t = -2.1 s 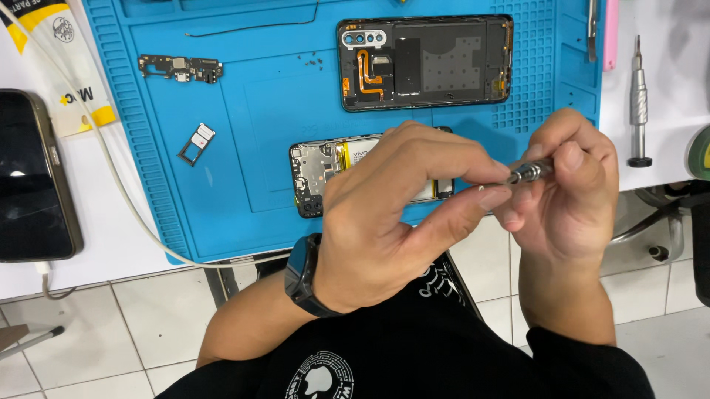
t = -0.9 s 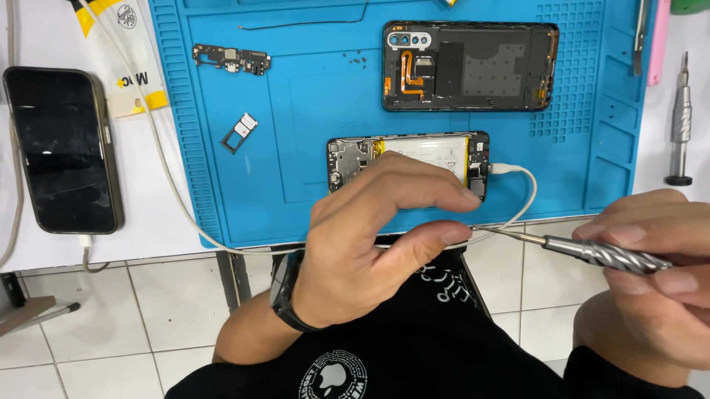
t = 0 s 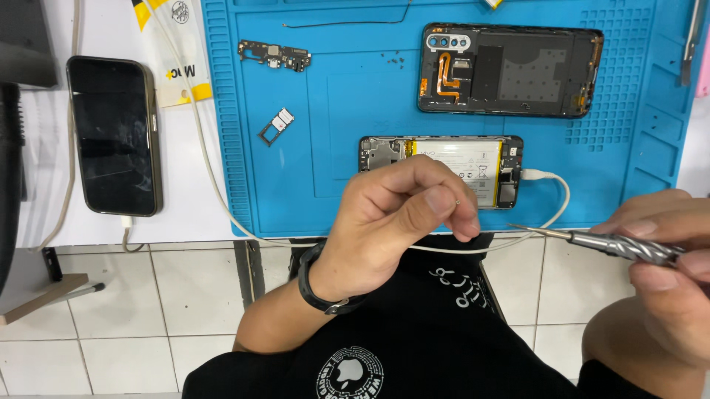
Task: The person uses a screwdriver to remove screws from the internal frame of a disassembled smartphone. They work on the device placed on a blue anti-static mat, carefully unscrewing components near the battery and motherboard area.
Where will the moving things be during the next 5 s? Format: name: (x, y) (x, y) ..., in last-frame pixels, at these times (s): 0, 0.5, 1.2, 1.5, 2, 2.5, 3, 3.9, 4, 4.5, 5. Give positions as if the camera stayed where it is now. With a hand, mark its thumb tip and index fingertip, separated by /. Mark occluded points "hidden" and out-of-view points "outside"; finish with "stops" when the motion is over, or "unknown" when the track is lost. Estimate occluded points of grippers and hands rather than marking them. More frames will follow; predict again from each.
silver precision screwdriver with black cap: (616, 245) (582, 242) (524, 173) (473, 150) (428, 118) (395, 124) (381, 123) (389, 115) (390, 123) (584, 79) (656, 95)
left hand: (451, 194)/(466, 215) (453, 213)/(463, 228) (380, 182)/(386, 186) (357, 182)/(351, 144) (360, 170)/(361, 155) (363, 172)/(361, 154) (361, 170)/(363, 154) (363, 171)/(367, 157) (364, 172)/(365, 158) (367, 170)/(373, 156) (383, 162)/(387, 148)
right hand: (651, 268)/(683, 265) (619, 268)/(654, 254) (523, 185)/(570, 86) (459, 154)/(563, 48) (414, 118)/(450, 52) (396, 125)/(382, 59) (392, 119)/(351, 74) (386, 111)/(365, 85) (388, 115)/(365, 94) (550, 90)/outside (637, 75)/outside

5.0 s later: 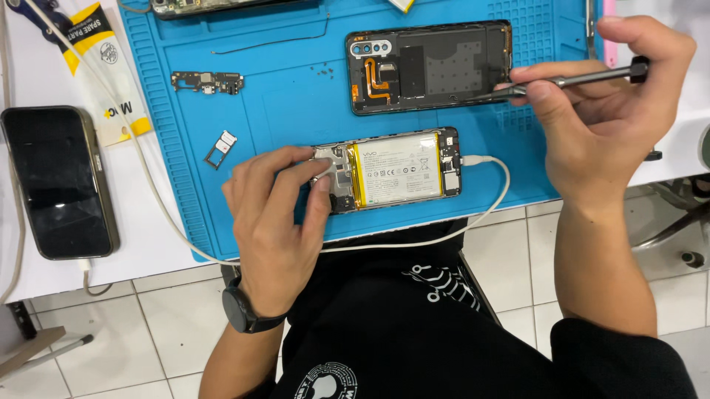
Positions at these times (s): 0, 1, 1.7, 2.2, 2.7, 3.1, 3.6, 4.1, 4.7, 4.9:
silver precision screwdriver with black cap: (551, 83) (553, 127) (565, 143) (566, 146) (564, 150) (548, 160) (550, 137) (528, 129) (513, 115) (512, 118)
left hand: (322, 177)/(324, 163) (445, 144)/(438, 146) (448, 153)/(441, 159) (448, 153)/(441, 159) (448, 153)/(442, 161) (439, 153)/(438, 165) (433, 162)/(439, 153) (431, 168)/(443, 147) (426, 172)/(442, 147) (424, 176)/(442, 147)
right hand: (534, 67)/(609, 35) (548, 112)/(614, 81) (550, 132)/(640, 99) (547, 132)/(638, 100) (544, 142)/(630, 106) (529, 150)/(606, 117) (524, 130)/(597, 95) (506, 135)/(548, 82) (504, 106)/(521, 76) (512, 112)/(508, 73)

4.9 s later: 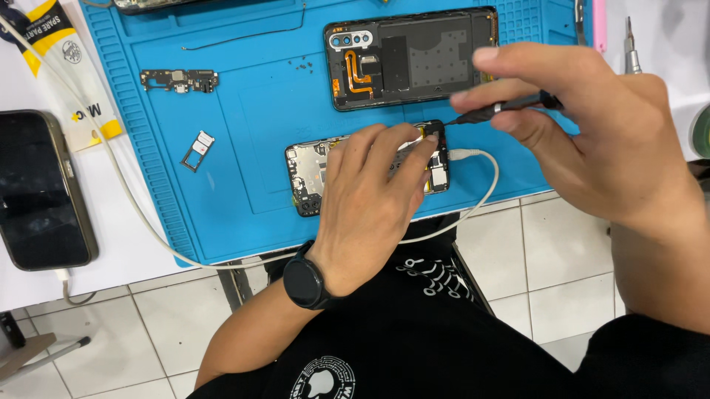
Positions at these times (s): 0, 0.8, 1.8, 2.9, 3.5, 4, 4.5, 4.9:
silver precision screwdriver with black cap: (497, 107) (499, 108) (494, 106) (505, 145) (495, 145) (496, 153) (497, 148) (500, 147)
right hand: (496, 101)/(491, 60) (493, 112)/(495, 56) (468, 100)/(504, 74) (469, 157)/(518, 113) (478, 141)/(491, 103) (496, 153)/(473, 132) (471, 154)/(493, 104) (499, 159)/(492, 103)

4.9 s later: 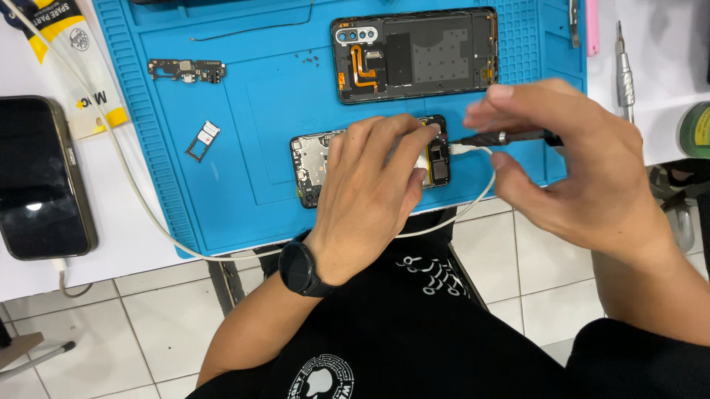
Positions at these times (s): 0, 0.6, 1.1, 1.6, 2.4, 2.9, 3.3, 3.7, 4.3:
silver precision screwdriver with black cap: (501, 137) (503, 138) (537, 115) (506, 150) (540, 127) (555, 125) (573, 132) (575, 137) (560, 157)
left hand: (412, 167)/(432, 132) (413, 166)/(431, 131) (410, 165)/(429, 132) (410, 167)/(431, 132) (411, 166)/(431, 136) (421, 142)/(443, 135) (426, 125)/(443, 141) (448, 138)/(444, 148) (371, 173)/(386, 193)
right hand: (500, 150)/(496, 93) (482, 155)/(499, 90) (499, 113)/(581, 59) (498, 156)/(505, 110) (513, 112)/(591, 79) (529, 108)/(611, 81) (550, 114)/(631, 94) (557, 124)/(637, 97) (550, 153)/(538, 156)

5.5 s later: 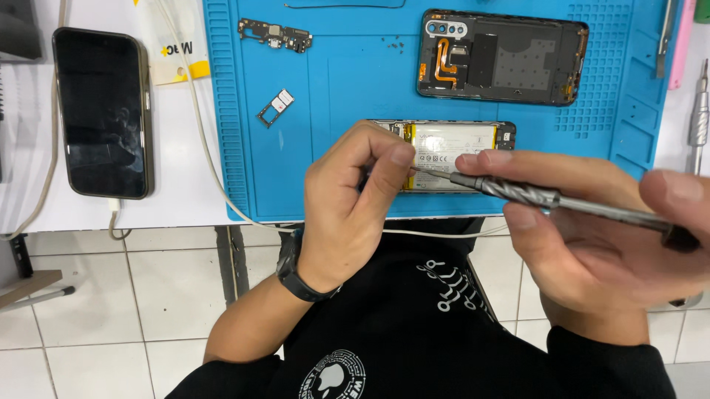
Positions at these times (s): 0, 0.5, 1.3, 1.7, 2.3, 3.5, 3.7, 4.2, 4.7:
silver precision screwdriver with black cap: (546, 198) (498, 156) (442, 193) (436, 197) hidden hidden hidden (601, 159) (609, 169)
left hand: (402, 149)/(406, 172) (373, 171)/(378, 164) (382, 205)/(377, 184) (382, 207)/(374, 183) (345, 203)/(363, 173) (335, 177)/(336, 184) (335, 176)/(338, 181) (345, 175)/(349, 168) (392, 159)/(396, 147)
right hand: (508, 201)/(614, 141) (475, 159)/(564, 100) (430, 205)/(454, 169) (424, 205)/(444, 180) (390, 216)/(380, 184) (392, 208)/(392, 172) (398, 199)/(387, 176) (597, 153)/(695, 99) (588, 159)/(678, 127)

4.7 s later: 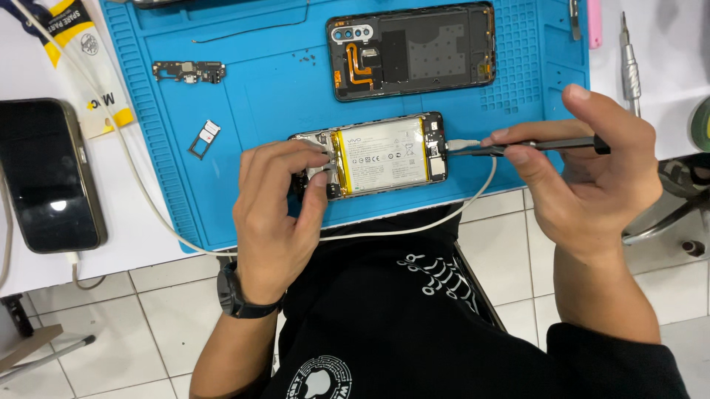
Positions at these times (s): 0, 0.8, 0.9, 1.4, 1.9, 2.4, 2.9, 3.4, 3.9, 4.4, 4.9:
silver precision screwdriver with black cap: (530, 145) (504, 159) (506, 157) (512, 157) (522, 151) (511, 153) stops
right hand: (514, 138)/(578, 95) (513, 150)/(524, 101) (478, 175)/(511, 108) (488, 174)/(500, 148) (489, 157)/(509, 142) (485, 178)/(489, 136) (512, 155)/(485, 133) (481, 160)/(486, 134) (486, 156)/(494, 141) (507, 160)/(486, 135) (489, 161)/(494, 151)

